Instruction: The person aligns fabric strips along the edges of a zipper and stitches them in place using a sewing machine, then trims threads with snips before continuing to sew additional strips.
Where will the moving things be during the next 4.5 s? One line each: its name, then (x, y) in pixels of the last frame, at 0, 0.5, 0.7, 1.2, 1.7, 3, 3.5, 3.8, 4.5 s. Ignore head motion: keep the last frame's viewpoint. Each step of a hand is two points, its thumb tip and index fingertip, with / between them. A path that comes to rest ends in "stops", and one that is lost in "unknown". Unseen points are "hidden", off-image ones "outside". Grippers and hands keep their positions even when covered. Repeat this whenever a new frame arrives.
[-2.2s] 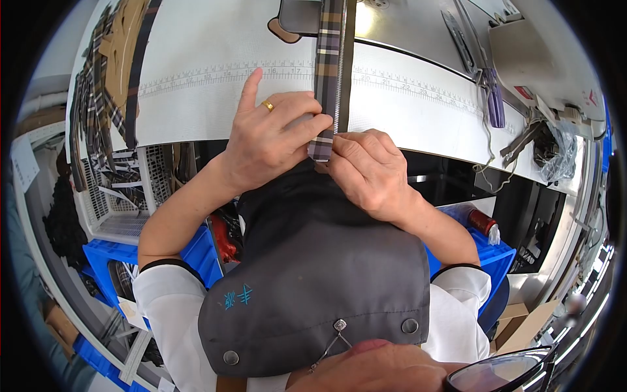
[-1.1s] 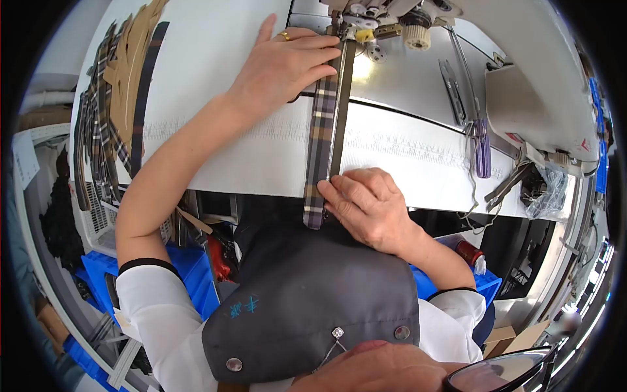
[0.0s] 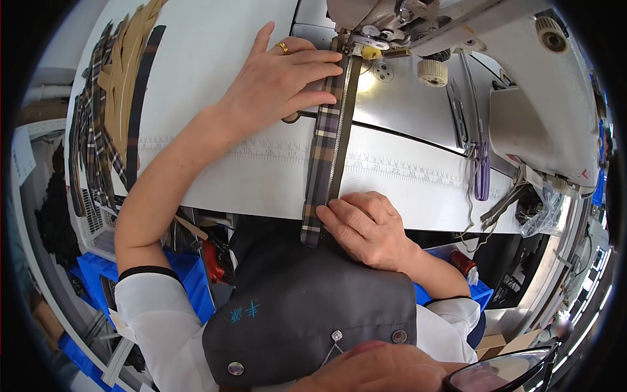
zipper with plaid fabric strip: (331, 135) (332, 130) (332, 127) (334, 111) (338, 91) (344, 54) (342, 51) (339, 47) (340, 45)
left hand: (324, 99)/(332, 70) (321, 101)/(329, 75) (323, 103)/(329, 74) (320, 93)/(330, 71) (320, 89)/(330, 72) (322, 93)/(330, 71) (319, 94)/(335, 72) (317, 92)/(335, 69) (319, 79)/(339, 70)
right hand: (338, 225)/(326, 209) (340, 223)/(328, 200) (338, 223)/(329, 201) (328, 223)/(326, 201) (332, 204)/(329, 179) (345, 133)/(341, 112) (348, 110)/(340, 88) (349, 96)/(343, 74) (366, 98)/(352, 82)

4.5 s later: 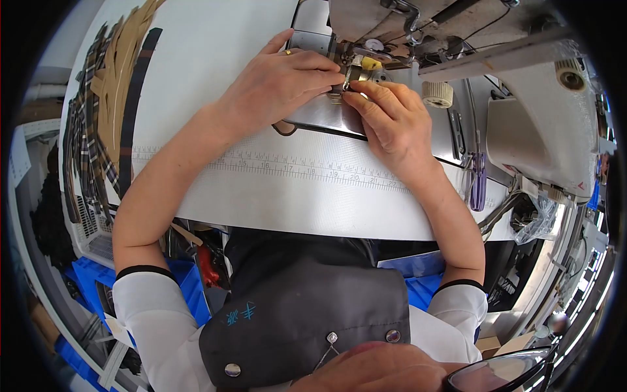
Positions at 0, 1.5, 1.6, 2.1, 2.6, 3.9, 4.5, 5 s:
left hand: (316, 89)/(338, 80) (336, 82)/(341, 69) (336, 82)/(341, 69) (327, 78)/(339, 69) (326, 77)/(337, 71) (325, 82)/(336, 75) (318, 83)/(337, 70) (322, 75)/(339, 61)
right hand: (364, 109)/(350, 94) (374, 62)/(366, 65) (373, 63)/(366, 65) (354, 72)/(364, 71) (369, 65)/(368, 68) (361, 90)/(350, 80) (367, 92)/(348, 73) (369, 82)/(354, 63)

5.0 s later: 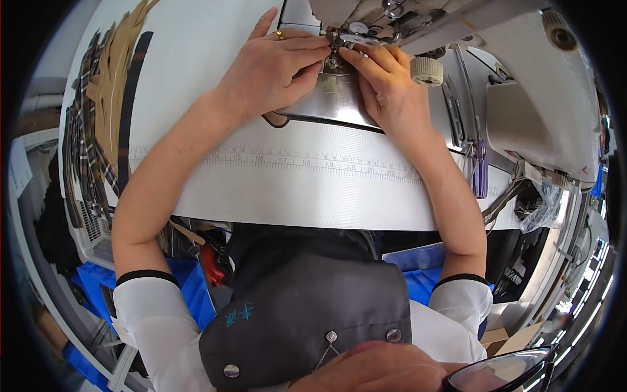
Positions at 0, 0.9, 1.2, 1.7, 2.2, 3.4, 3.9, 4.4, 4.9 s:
zipper with plaid fabric strip: (330, 33) outside outside (190, 111) (221, 132) (350, 169) (364, 165) (368, 143) (366, 150)
left hand: (312, 65)/(329, 51) outside outside (164, 74)/(189, 52) (131, 98)/(143, 95) (332, 245)/(342, 206) (311, 217)/(308, 196) (113, 81)/(113, 82) (90, 46)/(94, 42)
right hand: (361, 70)/(345, 52) (378, 86)/(370, 73) (363, 98)/(358, 80) (307, 162)/(299, 156) (336, 159)/(339, 164) (364, 78)/(360, 76) (391, 132)/(372, 105) (394, 104)/(398, 79) (379, 122)/(373, 102)

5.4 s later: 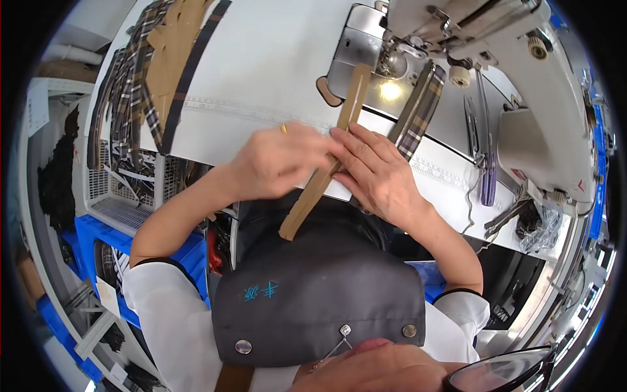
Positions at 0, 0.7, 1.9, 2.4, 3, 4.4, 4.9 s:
zipper with plaid fabric strip: (413, 125) (404, 149) (390, 125) (385, 124) (383, 124) (369, 144) (375, 145)
tan fabric strip: (331, 157) (331, 174) (353, 132) (353, 130) (352, 131) stops
dark navy fabric strip: (188, 71) (188, 71) (188, 71) (188, 71) (188, 71) (188, 71) (277, 186)
left hand: (313, 156)/(336, 154) (329, 187)/(349, 141) (360, 83)/(378, 72) (363, 80)/(379, 66) (367, 82)/(378, 67) (260, 77)/(257, 66) (263, 200)/(288, 173)
right hand: (340, 177)/(338, 146) (433, 120)/(426, 102) (407, 98)/(400, 79) (406, 101)/(393, 82) (405, 103)/(392, 84) (379, 105)/(381, 82) (379, 105)/(384, 83)

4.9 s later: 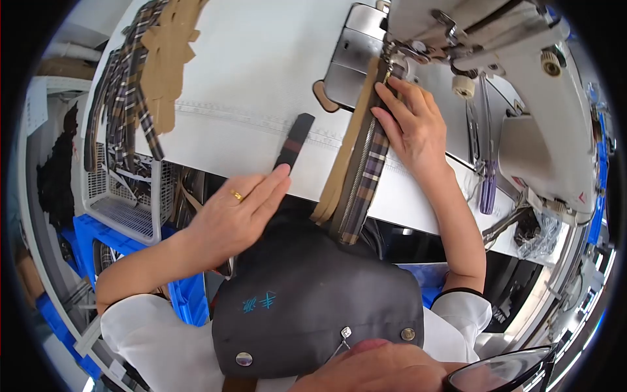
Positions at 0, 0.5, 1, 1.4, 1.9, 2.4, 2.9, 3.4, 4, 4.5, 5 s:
zipper with plaid fabric strip: (371, 155) (370, 151) (373, 146) (374, 145) (375, 143) (377, 140) (376, 144) (372, 147) stops
tan fabric strip: (348, 145) (348, 145) (348, 145) (348, 145) (348, 145) (348, 145) (348, 145) (340, 181) (337, 186) stops
dark navy fabric strip: (272, 191) (319, 147) (340, 140) (340, 132) (340, 129) (338, 126) (338, 132) (347, 140) stops
left hand: (258, 208)/(283, 181) (331, 115)/(361, 91) (354, 85)/(379, 73) (358, 80)/(379, 75) (357, 74)/(381, 72) (359, 72)/(384, 71) (355, 73)/(381, 69) (351, 84)/(383, 74) stops

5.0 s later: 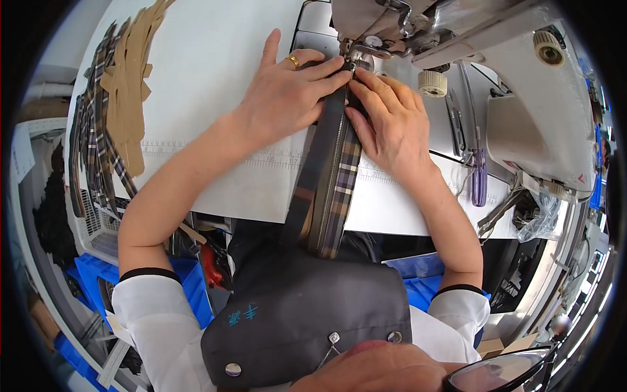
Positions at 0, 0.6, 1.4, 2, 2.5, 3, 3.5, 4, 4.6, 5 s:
zipper with plaid fabric strip: (342, 159) (342, 156) (344, 154) (344, 149) stops
tan fabric strip: (310, 212) (308, 213) (310, 214) (311, 218) (308, 236) (309, 231) (310, 226) stops
right hand: (350, 109)/(359, 86) (354, 111)/(357, 84) (353, 107)/(362, 81) (353, 99)/(363, 73) (371, 157)/(371, 141) (345, 174)/(345, 143) (374, 160)/(370, 140) (366, 80)/(363, 65) (376, 94)/(379, 82) (365, 96)/(365, 73)

